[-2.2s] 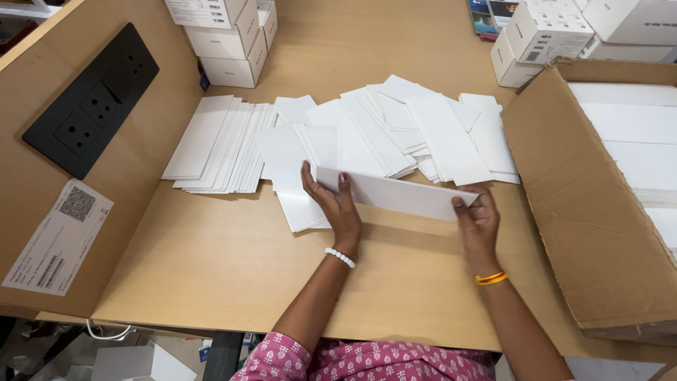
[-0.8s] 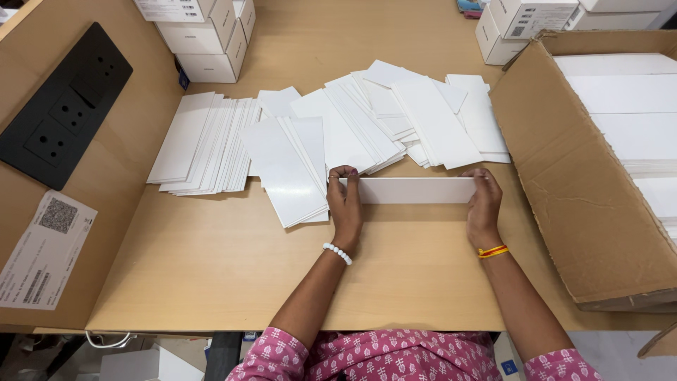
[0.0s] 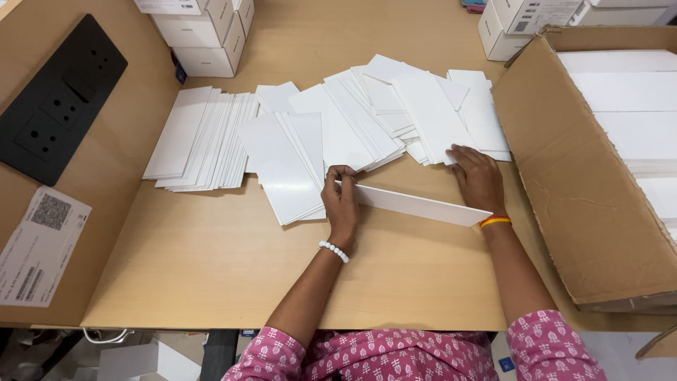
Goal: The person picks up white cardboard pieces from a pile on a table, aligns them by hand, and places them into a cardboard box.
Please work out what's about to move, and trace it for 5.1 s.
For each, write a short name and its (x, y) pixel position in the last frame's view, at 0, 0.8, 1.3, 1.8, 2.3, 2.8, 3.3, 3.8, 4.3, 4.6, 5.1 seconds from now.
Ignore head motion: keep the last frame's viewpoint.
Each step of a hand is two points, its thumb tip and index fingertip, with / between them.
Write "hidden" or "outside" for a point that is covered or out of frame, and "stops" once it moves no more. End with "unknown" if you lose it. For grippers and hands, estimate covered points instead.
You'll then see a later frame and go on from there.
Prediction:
stack of white cardboard strips: (417, 205) (420, 204) (415, 199) (422, 195) (426, 193) (450, 203) outside outside stops
white cardboard strip: (434, 116) (423, 185) hidden hidden hidden hidden hidden hidden hidden hidden hidden
left hand: (347, 176)/(354, 176) (350, 172)/(350, 164) (349, 168)/(352, 177) (357, 174)/(361, 184) (362, 174)/(366, 185) (332, 173)/(351, 165) (344, 166)/(365, 174) (347, 166)/(369, 180) (349, 169)/(372, 183) (347, 171)/(368, 184) (349, 169)/(373, 185)
right hand: (454, 167)/(450, 152) (481, 186)/(477, 181) (478, 184)/(466, 185) (484, 180)/(484, 182) (438, 194)/(435, 176) (499, 206)/(490, 199) outside outside (474, 187)/(488, 159) (451, 174)/(482, 145) (448, 152)/(448, 131)

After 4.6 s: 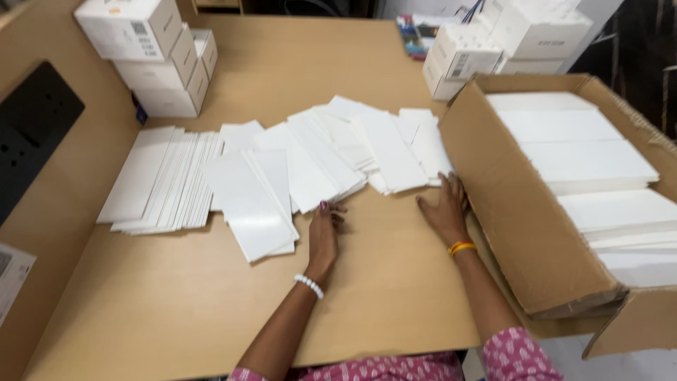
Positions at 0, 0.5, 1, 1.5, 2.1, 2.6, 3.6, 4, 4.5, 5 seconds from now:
second stack of white cardboard strips: (391, 151) (391, 140) (420, 139) (369, 186) (371, 198) (383, 199) (394, 202) (392, 205) stops
left hand: (322, 201)/(342, 212) (324, 198)/(348, 212) (329, 198)/(348, 209) (328, 198)/(301, 183) (332, 203)/(305, 188) (347, 214)/(317, 191) (351, 211)/(330, 190) (352, 207)/(335, 194) (337, 201)/(339, 207) (335, 199)/(341, 206)
right hand: (418, 199)/(443, 172) (414, 179)/(412, 159) (442, 174)/(446, 167) (427, 198)/(419, 189) (423, 201)/(425, 184) (429, 200)/(436, 186) (443, 196)/(458, 176) (446, 192)/(449, 180) (449, 191)/(443, 197) (448, 188)/(441, 201)

